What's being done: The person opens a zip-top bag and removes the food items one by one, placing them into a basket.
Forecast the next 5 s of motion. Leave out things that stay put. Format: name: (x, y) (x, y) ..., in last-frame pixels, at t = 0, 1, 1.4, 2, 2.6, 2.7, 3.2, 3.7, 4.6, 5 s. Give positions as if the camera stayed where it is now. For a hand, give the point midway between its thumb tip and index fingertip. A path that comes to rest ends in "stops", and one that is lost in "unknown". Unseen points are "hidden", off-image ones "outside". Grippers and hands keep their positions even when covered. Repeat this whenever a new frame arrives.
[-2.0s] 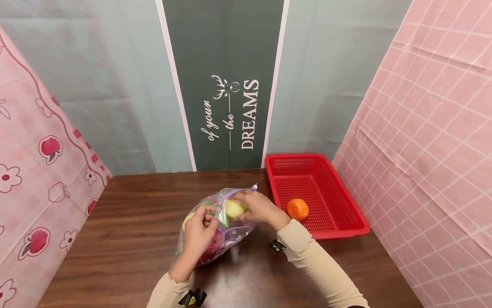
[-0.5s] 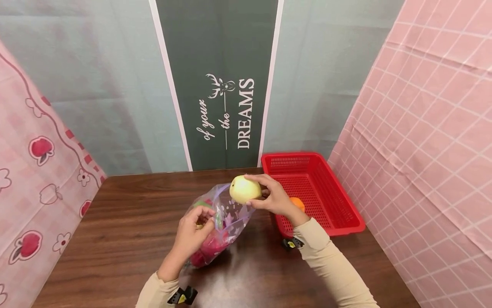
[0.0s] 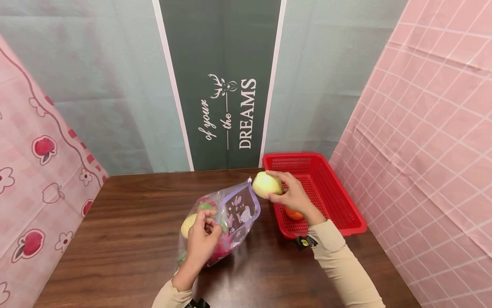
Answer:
pale yellow lemon: (267, 185) (299, 189) (309, 192) (318, 199) (319, 202) (319, 202) (319, 206) (320, 207) (325, 205) (325, 205)
left hand: (219, 225) (220, 230) (217, 220) (217, 214) (215, 214) (215, 213) (213, 210) (212, 208) (220, 222) (223, 225)
right hand: (271, 186) (304, 189) (316, 191) (325, 197) (325, 201) (325, 201) (326, 206) (327, 206) (298, 205) (281, 216)

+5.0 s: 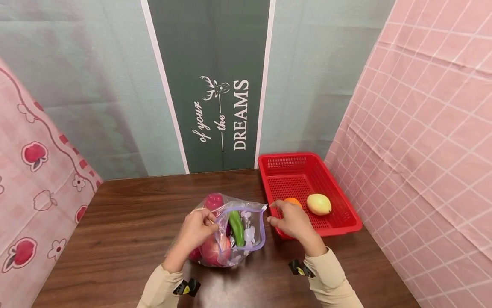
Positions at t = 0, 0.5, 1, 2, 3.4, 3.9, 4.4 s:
green chili pepper: (238, 228) (238, 228) (238, 228) (234, 228) (236, 221) (245, 223) (258, 222)
right hand: (275, 216) (260, 230) (251, 242) (242, 236) (249, 231) (261, 229) (275, 227)

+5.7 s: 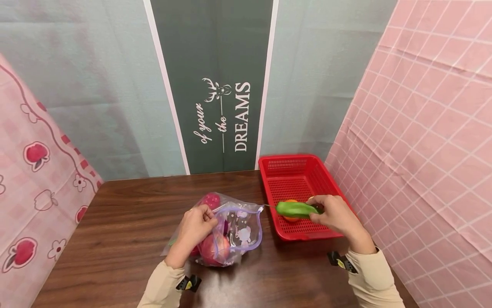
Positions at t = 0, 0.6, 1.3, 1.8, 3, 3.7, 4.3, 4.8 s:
green chili pepper: (297, 210) (297, 194) (292, 186) (288, 185) (287, 190) stops
right hand: (315, 212) (315, 197) (307, 191) (302, 190) (303, 195) (304, 196) (299, 194) (288, 206)

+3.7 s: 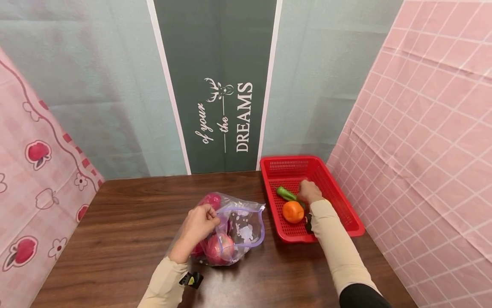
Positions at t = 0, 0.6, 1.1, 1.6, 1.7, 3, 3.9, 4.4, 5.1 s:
right hand: (306, 197) (300, 196) (290, 207) (271, 223) (269, 223) (237, 241) (232, 248) (229, 250) (225, 246)

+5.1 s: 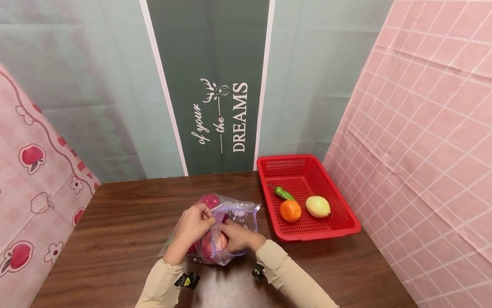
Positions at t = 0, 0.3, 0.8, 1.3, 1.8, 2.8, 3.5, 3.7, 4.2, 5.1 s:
red-pink apple: (215, 245) (222, 238) (233, 232) (236, 233) (247, 230) (285, 196) (291, 186) (293, 185) (297, 187) (299, 190)
right hand: (223, 246) (227, 242) (238, 236) (243, 235) (253, 231) (294, 197) (300, 187) (302, 187) (306, 187) (306, 188)

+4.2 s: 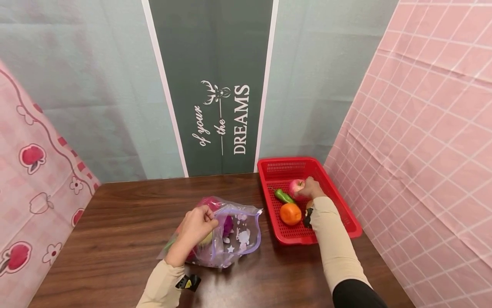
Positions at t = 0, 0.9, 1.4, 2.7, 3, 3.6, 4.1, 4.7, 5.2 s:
right hand: (307, 190) (307, 191) (299, 189) (265, 218) (260, 223) (253, 234) (233, 230) stops

